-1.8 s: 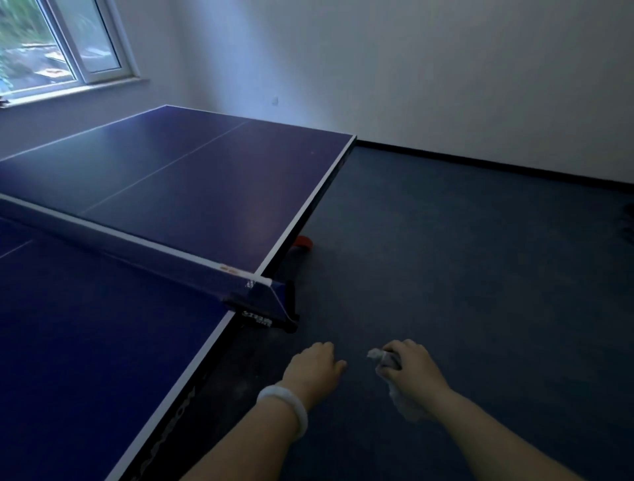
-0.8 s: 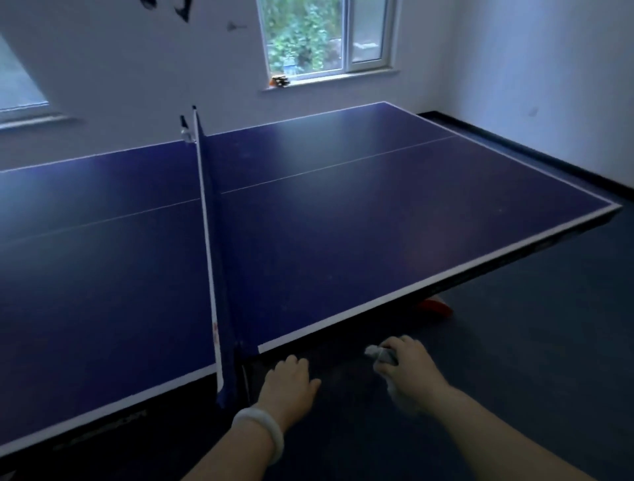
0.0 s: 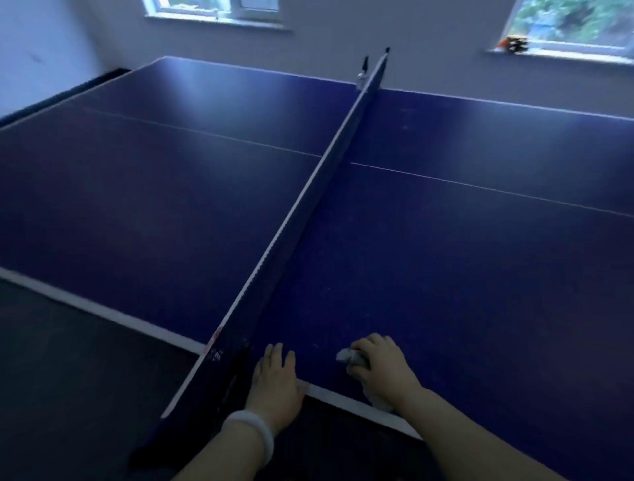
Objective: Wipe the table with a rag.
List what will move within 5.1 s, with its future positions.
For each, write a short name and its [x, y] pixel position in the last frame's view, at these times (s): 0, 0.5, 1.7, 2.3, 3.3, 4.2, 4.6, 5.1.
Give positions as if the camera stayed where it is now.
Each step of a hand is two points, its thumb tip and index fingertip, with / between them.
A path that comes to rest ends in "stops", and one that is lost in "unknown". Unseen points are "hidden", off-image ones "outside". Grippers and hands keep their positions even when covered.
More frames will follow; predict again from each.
small grey rag: [363, 375] [348, 357] [328, 282] [299, 307] [309, 320] [271, 360] [325, 379] [372, 372]
left hand: [304, 377]/[290, 344] [308, 360]/[272, 343] [294, 353]/[255, 365] [294, 353]/[254, 364] [337, 314]/[315, 297] [290, 354]/[276, 326] [346, 374]/[333, 344] [399, 367]/[376, 330]
right hand: [347, 360]/[348, 344] [334, 358]/[324, 331] [314, 284]/[322, 263] [287, 314]/[282, 289] [360, 306]/[356, 288] [355, 309]/[355, 288] [356, 308]/[356, 288] [359, 302]/[354, 288]

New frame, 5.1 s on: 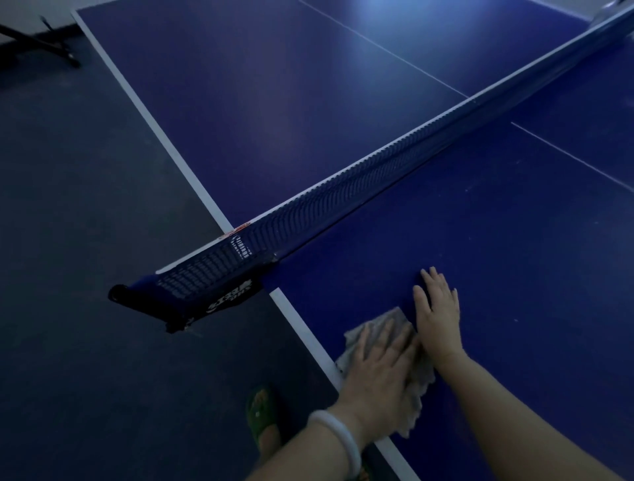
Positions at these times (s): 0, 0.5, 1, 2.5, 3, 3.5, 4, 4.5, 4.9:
small grey rag: [386, 369] [400, 341] [450, 284] [421, 259] [439, 317] [405, 369] [417, 402] outside outside
left hand: [422, 387]/[420, 330] [345, 289]/[327, 257] [345, 287]/[327, 258] [345, 288]/[327, 263] [343, 287]/[326, 258] [342, 291]/[325, 260] [355, 293]/[344, 259] [426, 334]/[410, 289] [429, 336]/[411, 291]
right hand: [418, 287]/[422, 270] [384, 341]/[393, 305] [438, 281]/[454, 254] [406, 261]/[409, 238] [426, 315]/[431, 288] [384, 362]/[405, 334] [394, 387]/[421, 361] [478, 473]/[537, 464] outside

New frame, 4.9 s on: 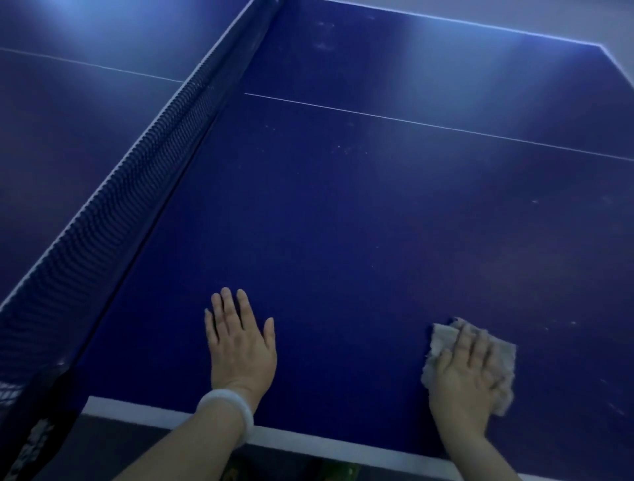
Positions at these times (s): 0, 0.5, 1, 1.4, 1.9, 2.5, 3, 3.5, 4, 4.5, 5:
small grey rag: [470, 367] [450, 284] [434, 253] [368, 243] [296, 268] [324, 210] [279, 193] [269, 168] [291, 167] [289, 160] [296, 133]
left hand: [268, 319]/[235, 292] [268, 317]/[236, 294] [269, 313]/[237, 292] [266, 310]/[237, 302] [264, 320]/[240, 295] [205, 231]/[188, 229] [205, 232]/[189, 234] [209, 241]/[187, 233] [207, 227]/[194, 235] [230, 176]/[216, 163] [231, 185]/[218, 183]
right hand: [448, 353]/[481, 329] [433, 277]/[449, 253] [419, 247]/[429, 224] [356, 249]/[354, 224] [281, 276]/[282, 252] [307, 211]/[321, 184] [264, 199]/[270, 172] [252, 168]/[260, 147] [278, 167]/[279, 147] [277, 162]/[280, 139] [280, 130]/[289, 116]

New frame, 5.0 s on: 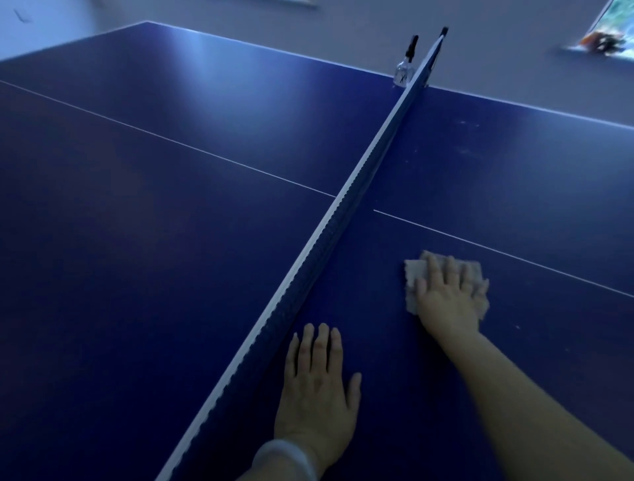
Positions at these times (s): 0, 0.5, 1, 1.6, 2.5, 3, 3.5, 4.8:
small grey rag: [446, 287] [458, 259] [475, 326] [608, 446] [585, 468] [631, 444] [595, 360] [574, 304]
left hand: [354, 381]/[328, 354] [356, 374]/[329, 344] [358, 372]/[332, 332] [356, 373]/[331, 330] [482, 372]/[449, 330] [489, 380]/[452, 333] [500, 385]/[453, 332] [502, 382]/[456, 330]
right hand: [423, 279]/[436, 256] [442, 261]/[447, 235] [452, 328]/[456, 294] [581, 420]/[610, 390] [546, 445]/[565, 403] [597, 422]/[622, 386] [567, 343]/[584, 317] [549, 299]/[570, 270]

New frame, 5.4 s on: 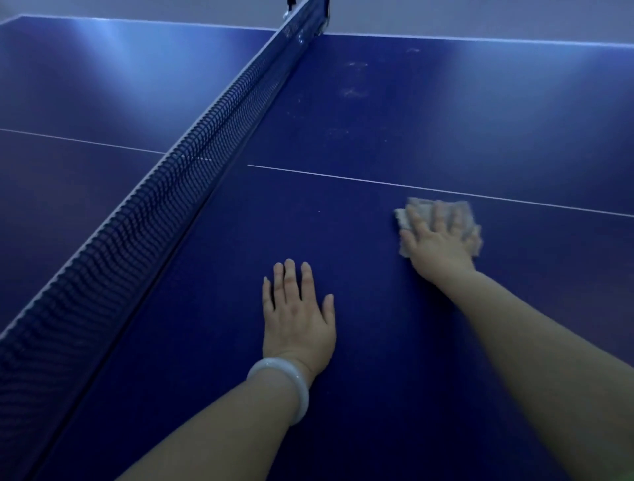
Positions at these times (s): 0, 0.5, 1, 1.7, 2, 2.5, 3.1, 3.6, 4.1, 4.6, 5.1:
small grey rag: [438, 229] [430, 359] [429, 361] outside outside outside outside outside outside outside outside
left hand: [328, 293]/[300, 261] [325, 294]/[300, 265] outside/[187, 423] outside/[180, 417] outside/[182, 416] outside/[182, 418] outside/[184, 421] outside outside outside outside
right hand: [405, 231]/[411, 206] [390, 358]/[404, 316] [392, 360]/[408, 317] [481, 480]/[525, 447] outside outside outside outside outside outside outside

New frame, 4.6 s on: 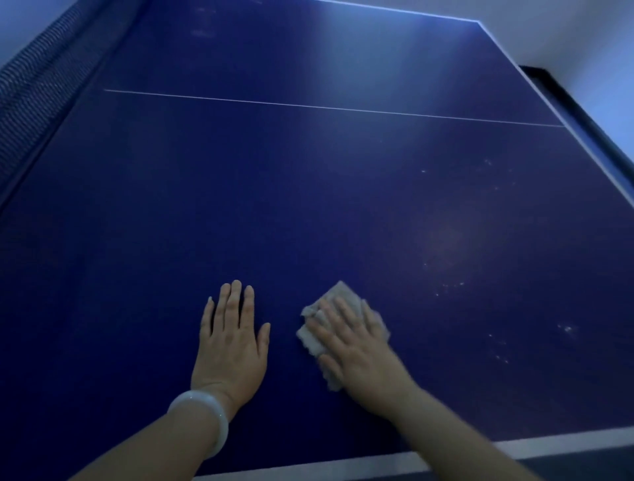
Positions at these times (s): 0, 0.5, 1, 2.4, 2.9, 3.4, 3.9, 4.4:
small grey rag: [342, 331] [356, 309] [350, 340] [606, 412] [582, 344] [546, 338] [476, 288] [548, 338]
left hand: [264, 322]/[245, 290] [264, 322]/[244, 289] [265, 322]/[245, 286] [401, 329]/[373, 293] stops
right hand: [327, 351]/[316, 315] [339, 326]/[329, 294] [323, 365]/[328, 317] [581, 405]/[581, 372] [550, 342]/[572, 311] [525, 332]/[533, 303] [450, 286]/[459, 258] [512, 334]/[534, 304]

